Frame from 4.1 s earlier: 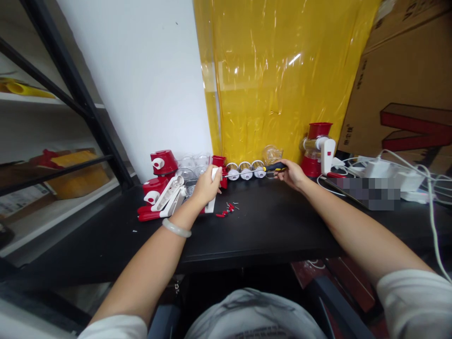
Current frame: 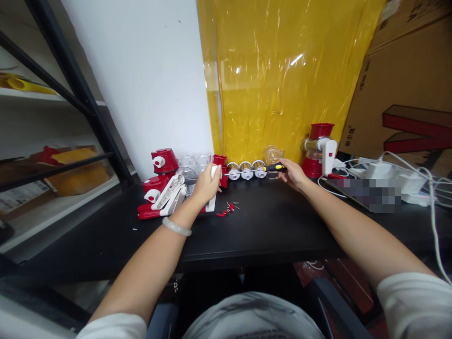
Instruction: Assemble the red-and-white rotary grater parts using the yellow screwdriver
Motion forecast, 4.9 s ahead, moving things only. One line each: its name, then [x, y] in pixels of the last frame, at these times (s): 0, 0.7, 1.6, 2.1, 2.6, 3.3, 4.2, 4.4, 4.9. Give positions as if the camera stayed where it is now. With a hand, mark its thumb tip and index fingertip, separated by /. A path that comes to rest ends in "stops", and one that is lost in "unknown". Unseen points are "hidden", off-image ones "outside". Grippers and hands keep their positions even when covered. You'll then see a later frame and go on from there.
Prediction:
right hand: [279, 158]/[277, 163] [280, 156]/[284, 171] [279, 163]/[279, 164] [279, 158]/[281, 165] [277, 158]/[283, 170] [279, 161]/[278, 163] [279, 155]/[280, 166] stops

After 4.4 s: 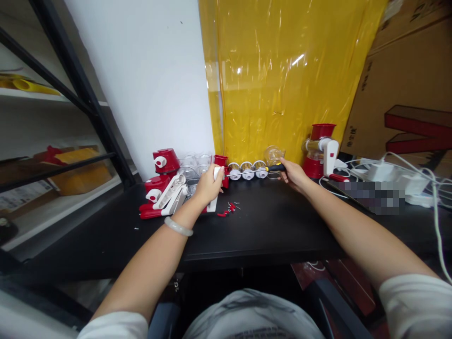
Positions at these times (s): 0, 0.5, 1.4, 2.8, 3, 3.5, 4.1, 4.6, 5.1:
right hand: [280, 157]/[281, 168] [279, 157]/[281, 169] [278, 159]/[281, 169] [278, 162]/[280, 170] [278, 161]/[280, 170] [277, 162]/[280, 171] [276, 164]/[279, 173] [276, 167]/[274, 175] [277, 165]/[279, 174]

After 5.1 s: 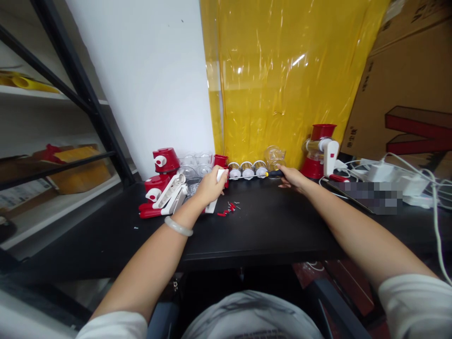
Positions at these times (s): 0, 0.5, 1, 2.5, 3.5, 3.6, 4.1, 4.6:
right hand: [277, 165]/[279, 174] [276, 165]/[279, 175] [275, 166]/[277, 174] [276, 165]/[279, 174] [281, 161]/[283, 166] stops

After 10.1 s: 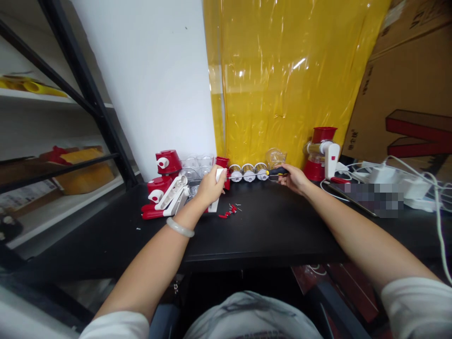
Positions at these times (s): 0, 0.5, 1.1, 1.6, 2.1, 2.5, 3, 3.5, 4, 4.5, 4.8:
right hand: [281, 164]/[277, 167] [281, 159]/[283, 169] [282, 159]/[283, 171] [281, 161]/[283, 173] [280, 164]/[286, 175] [279, 165]/[284, 175] [279, 166]/[282, 174] stops

